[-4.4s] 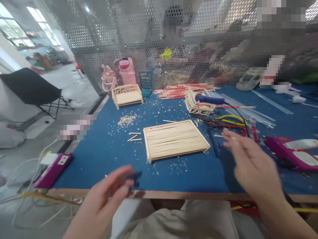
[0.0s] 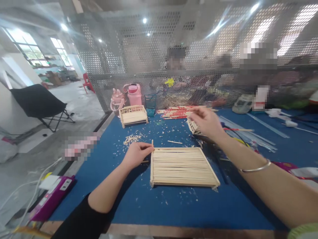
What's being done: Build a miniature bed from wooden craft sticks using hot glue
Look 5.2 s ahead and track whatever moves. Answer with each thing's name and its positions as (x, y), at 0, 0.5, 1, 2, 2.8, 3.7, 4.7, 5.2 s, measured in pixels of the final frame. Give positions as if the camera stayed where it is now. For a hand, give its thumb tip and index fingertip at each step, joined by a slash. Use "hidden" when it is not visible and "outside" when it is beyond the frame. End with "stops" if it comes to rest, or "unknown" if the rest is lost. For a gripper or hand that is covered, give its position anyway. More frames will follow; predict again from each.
blue hot glue gun: (207, 122) (205, 122) (196, 126) (172, 138) (211, 118) (211, 124) stops
short wooden stick: (153, 145) (153, 146) (142, 136) (134, 134) (142, 136) (155, 145) stops
left hand: (154, 148)/(155, 150) (153, 148)/(154, 149) (147, 140)/(146, 142) (136, 137)/(136, 143) (144, 137)/(145, 137) (147, 146)/(150, 142) (153, 153)/(157, 152) (146, 146)/(151, 139)
right hand: (189, 117)/(186, 113) (207, 128)/(204, 124) unknown

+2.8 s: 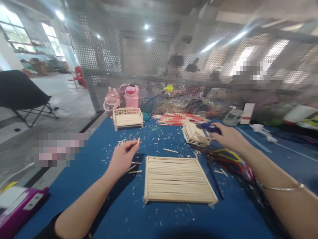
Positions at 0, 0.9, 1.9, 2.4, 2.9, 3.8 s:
blue hot glue gun: (210, 128) (209, 135) stops
short wooden stick: (139, 142) (153, 153) (150, 154) (150, 153) stops
left hand: (141, 144)/(142, 144) (143, 153)/(147, 149) (149, 161)/(153, 161) (142, 153)/(147, 146) (150, 153)/(152, 147) (150, 152)/(151, 148)
right hand: (210, 132)/(207, 125) (153, 150)/(153, 153) (150, 154)/(150, 154) (150, 156)/(146, 152) (153, 152)/(151, 149) (201, 158)/(200, 155)

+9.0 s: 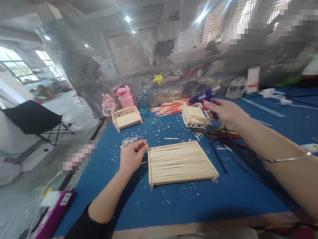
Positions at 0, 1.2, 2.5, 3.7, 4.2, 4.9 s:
blue hot glue gun: hidden (169, 138) (207, 107) (202, 117) stops
short wooden stick: (147, 144) (147, 144) (146, 143) (147, 148) (147, 148) (153, 151)
left hand: (146, 145)/(148, 143) (148, 145)/(148, 142) (147, 144)/(147, 139) outside/(160, 181) (138, 148)/(141, 143) (155, 160)/(161, 157)

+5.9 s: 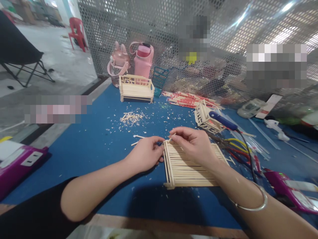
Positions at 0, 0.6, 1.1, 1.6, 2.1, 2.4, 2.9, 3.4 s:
flat wooden stick bed base: (193, 166) (193, 166) (193, 166) (193, 166) (193, 166) (193, 166) (193, 166) (206, 164)
left hand: (165, 147)/(168, 144) (165, 147)/(168, 143) (165, 147)/(168, 144) (157, 136)/(161, 129) (148, 124)/(149, 120) (155, 118)/(153, 114) (180, 125)/(177, 122) (178, 125)/(173, 123)
right hand: (173, 135)/(168, 136) (172, 134)/(167, 135) (170, 135)/(164, 135) (176, 138)/(164, 128) (219, 123)/(224, 132) (241, 127)/(237, 125) (224, 131)/(225, 122) (218, 135)/(218, 124)

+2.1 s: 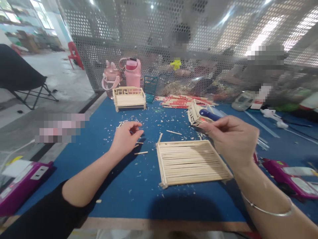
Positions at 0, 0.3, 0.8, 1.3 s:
left hand: (141, 131)/(142, 127) (145, 124)/(144, 120) (167, 128)/(165, 126) (166, 128)/(163, 126)
right hand: (199, 122)/(205, 130) (226, 122)/(224, 121) (212, 128)/(214, 119) (207, 133)/(206, 122)

